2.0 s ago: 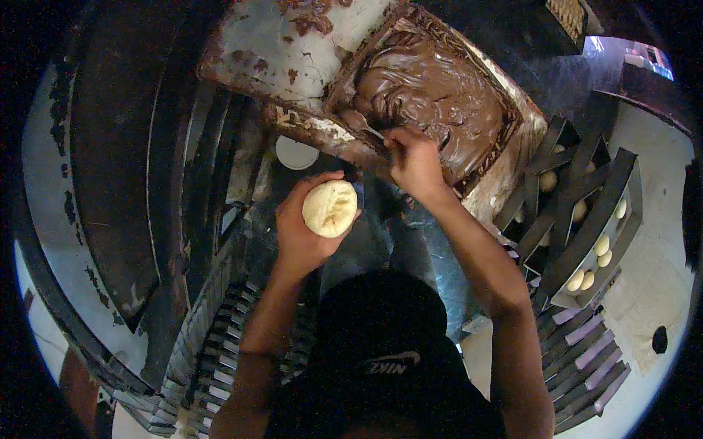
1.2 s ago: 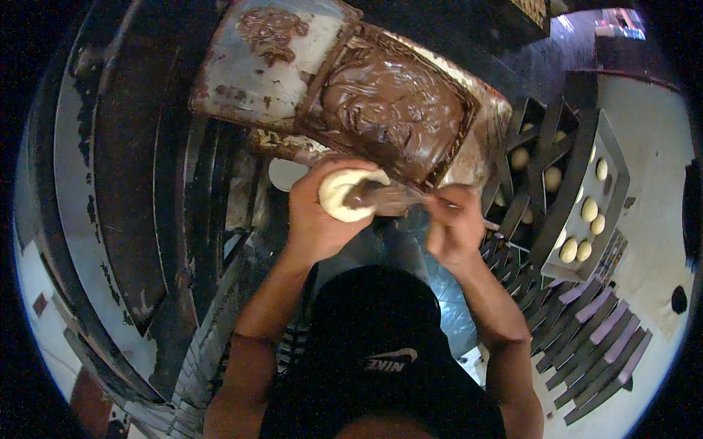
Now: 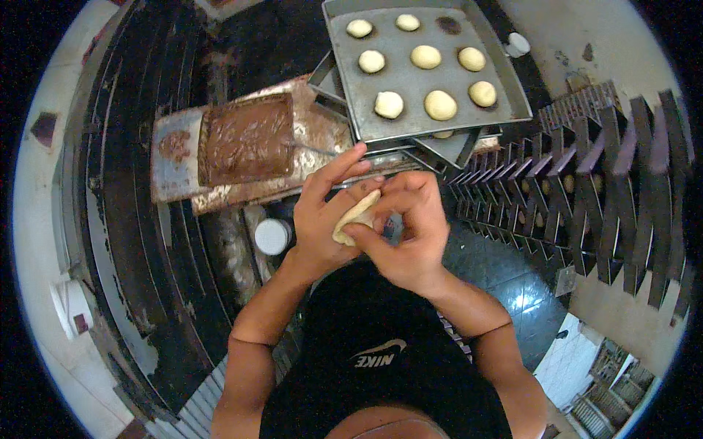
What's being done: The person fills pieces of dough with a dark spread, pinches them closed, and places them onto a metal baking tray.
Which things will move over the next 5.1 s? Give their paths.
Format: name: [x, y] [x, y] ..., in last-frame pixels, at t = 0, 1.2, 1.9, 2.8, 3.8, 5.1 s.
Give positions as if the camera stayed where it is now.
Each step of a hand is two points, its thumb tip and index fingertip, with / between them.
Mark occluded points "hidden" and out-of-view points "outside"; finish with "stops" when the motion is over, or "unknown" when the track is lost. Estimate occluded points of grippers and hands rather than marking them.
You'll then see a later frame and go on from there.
pale round piece of dough: [356, 217] [481, 288] [531, 203] [453, 20] [476, 6] [447, 22]
left hand: [383, 218]/[384, 177] [497, 347]/[519, 249] [552, 204]/[550, 158] [374, 71]/[371, 61] [372, 63]/[370, 55] [365, 60]/[363, 58]
right hand: [361, 222]/[372, 211] [523, 311]/[522, 281] [565, 191]/[549, 180] [454, 10]/[457, 5] [482, 12]/outside [447, 39]/[446, 18]

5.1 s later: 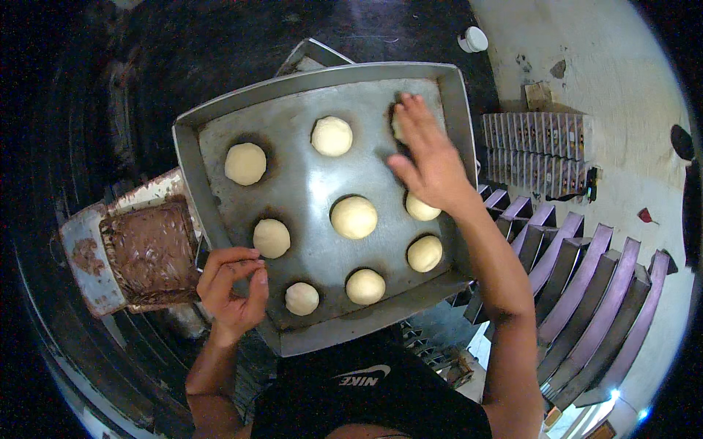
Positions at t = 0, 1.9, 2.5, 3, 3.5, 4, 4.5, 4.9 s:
metal spoon coated in chocolate: hidden hidden hidden [228, 257] [170, 275] [166, 273] [159, 243] [173, 248]
pale round piece of dough: [354, 217] [354, 217] [314, 363] [199, 350] [169, 343] [183, 354] stops
left hand: [260, 268]/[255, 263] [277, 305]/[267, 286] [314, 384]/[291, 367] [201, 358]/[182, 346] [165, 349]/[151, 336] [180, 358]/[164, 347] [186, 359]/[169, 348] [179, 360]/[161, 346]
right hand: [391, 159]/[401, 110] [365, 207]/[372, 173] [321, 376]/[318, 376] [235, 264]/[237, 250] [181, 282]/[169, 277] [167, 271]/[159, 265] [166, 250]/[159, 243] [183, 255]/[176, 248]

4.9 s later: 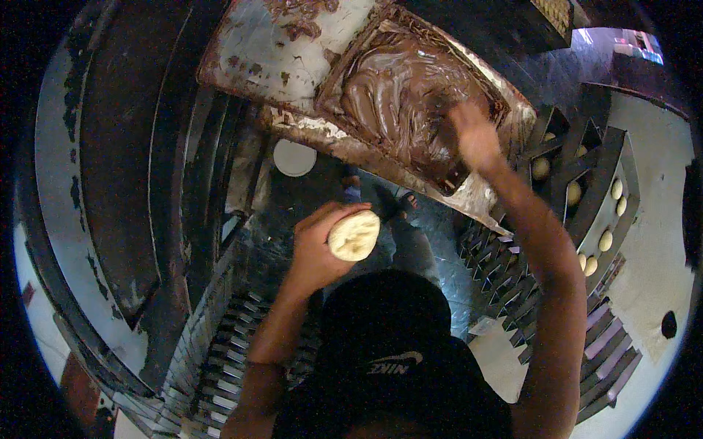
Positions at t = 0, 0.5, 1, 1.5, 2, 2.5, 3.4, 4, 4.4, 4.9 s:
metal spoon coated in chocolate: [448, 119] [407, 128] [416, 98] [448, 119] [434, 172] [409, 166] [432, 188] [478, 169] stops
pale round piece of dough: [354, 235] [318, 220] [328, 220] [351, 226] [325, 222] [327, 211] [388, 186] [502, 273] [537, 335] [505, 382]
left hand: [364, 241]/[356, 205] [348, 226]/[328, 190] [352, 231]/[334, 194] [363, 239]/[366, 201] [362, 226]/[335, 190] [362, 216]/[340, 187] [415, 209]/[412, 166] [518, 291]/[532, 274] [547, 337]/[567, 331] [515, 391]/[538, 387]
right hand: [457, 134]/[452, 121] [418, 131]/[412, 118] [423, 122]/[416, 111] [460, 136]/[456, 121] [438, 201]/[439, 178] [424, 181]/[421, 171] [460, 199]/[461, 195] [538, 285]/[538, 278] [544, 352]/[557, 350] [501, 405]/[509, 407]

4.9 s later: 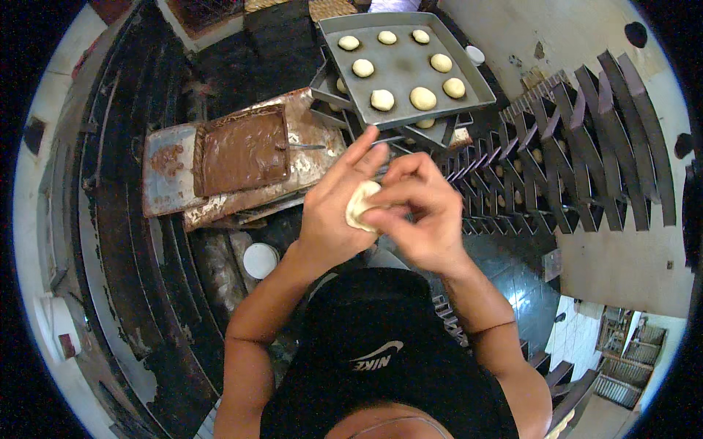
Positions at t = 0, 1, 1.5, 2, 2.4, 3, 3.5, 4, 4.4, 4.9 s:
metal spoon coated in chocolate: [300, 147] [300, 147] [300, 147] [300, 147] [300, 147] [300, 147] [300, 147] [273, 171] [257, 180] [214, 182]
pale round piece of dough: [364, 205] [555, 194] [512, 142] [403, 63] stops
pale round piece of dough: [440, 63] [440, 63] [440, 63] [440, 63] [440, 63] [434, 129] [319, 201] [236, 239] [228, 234] [219, 203]
left hand: [391, 200]/[385, 159] [542, 208]/[551, 197] [520, 146]/[497, 99] [384, 75]/[369, 62] [382, 85]/[378, 73] [424, 97]/[420, 105] [335, 181]/[308, 167] [239, 230]/[227, 219] [228, 222]/[214, 211] [213, 183]/[198, 177]
right hand: [363, 220]/[372, 210] [566, 183]/[555, 170] [523, 131]/[509, 129] [393, 64]/[394, 55] [389, 56]/[389, 48] [443, 95]/[437, 108] [330, 163]/[332, 150] [288, 167]/[280, 163] [270, 175]/[263, 173] [221, 173]/[214, 170]

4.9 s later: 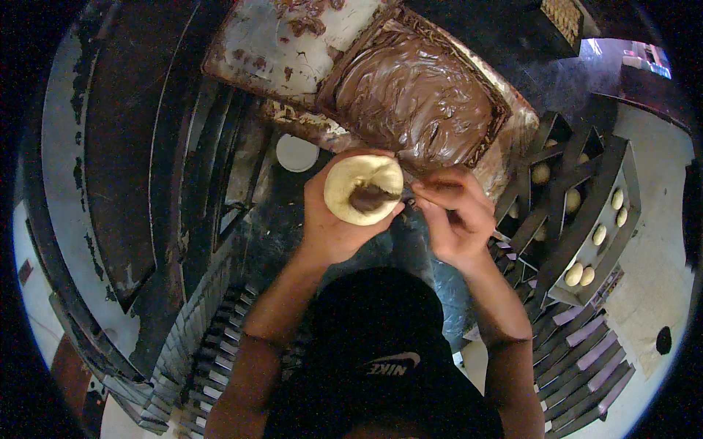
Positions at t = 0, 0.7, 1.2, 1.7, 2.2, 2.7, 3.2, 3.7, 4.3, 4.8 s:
metal spoon coated in chocolate: [400, 196] [473, 201] stops
pale round piece of dough: [364, 190] [476, 270] [541, 340] [494, 400] [481, 416] [533, 402] [551, 372] [603, 254] [606, 248] [606, 248]
pale round piece of dough: [587, 277] [587, 277] [587, 277] [587, 277] [587, 277] [587, 277] [587, 277] [587, 277] [587, 277] [556, 321]
left hand: [401, 204]/[382, 159] [495, 274]/[514, 260] [543, 343]/[567, 333] [504, 398]/[533, 399] outside/[499, 420] [522, 407]/[533, 405] [550, 377]/[569, 355] [598, 258]/[607, 236] [591, 252]/[596, 236] [582, 325]/[574, 323]
right hand: [421, 193]/[419, 184] [509, 272]/[509, 259] [543, 350]/[556, 349] [497, 417]/[506, 415] [483, 425]/[500, 400] [541, 406]/[548, 399] [558, 378]/[562, 369] [605, 250]/[610, 240] [613, 259]/[616, 250] [577, 338]/[571, 328]

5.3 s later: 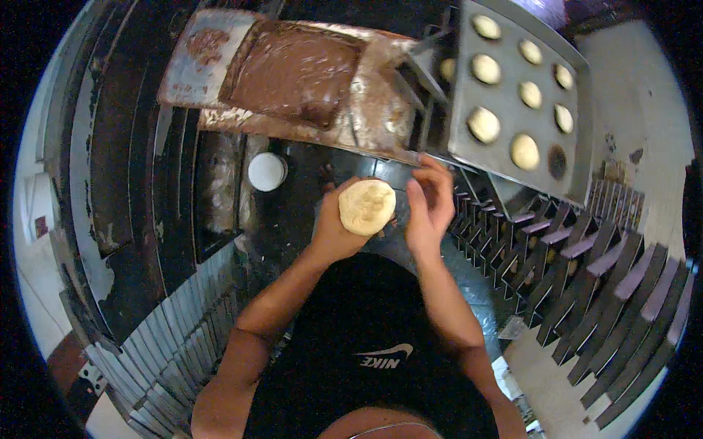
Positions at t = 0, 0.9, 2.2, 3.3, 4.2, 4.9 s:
metal spoon coated in chocolate: [354, 134] [300, 114] [364, 111] stops
pale round piece of dough: [367, 206] [225, 157] [324, 137] [322, 245] [380, 302] [455, 292]
left hand: [391, 222]/[382, 188] [230, 147]/[218, 127] [338, 133]/[336, 107] [337, 264]/[335, 231] [405, 339]/[445, 315] [473, 320]/[504, 294]
right hand: [399, 182]/[408, 171] [320, 118]/[313, 113] [354, 125]/[359, 116] [318, 287]/[328, 274] [386, 344]/[395, 341] [481, 314]/[492, 310]

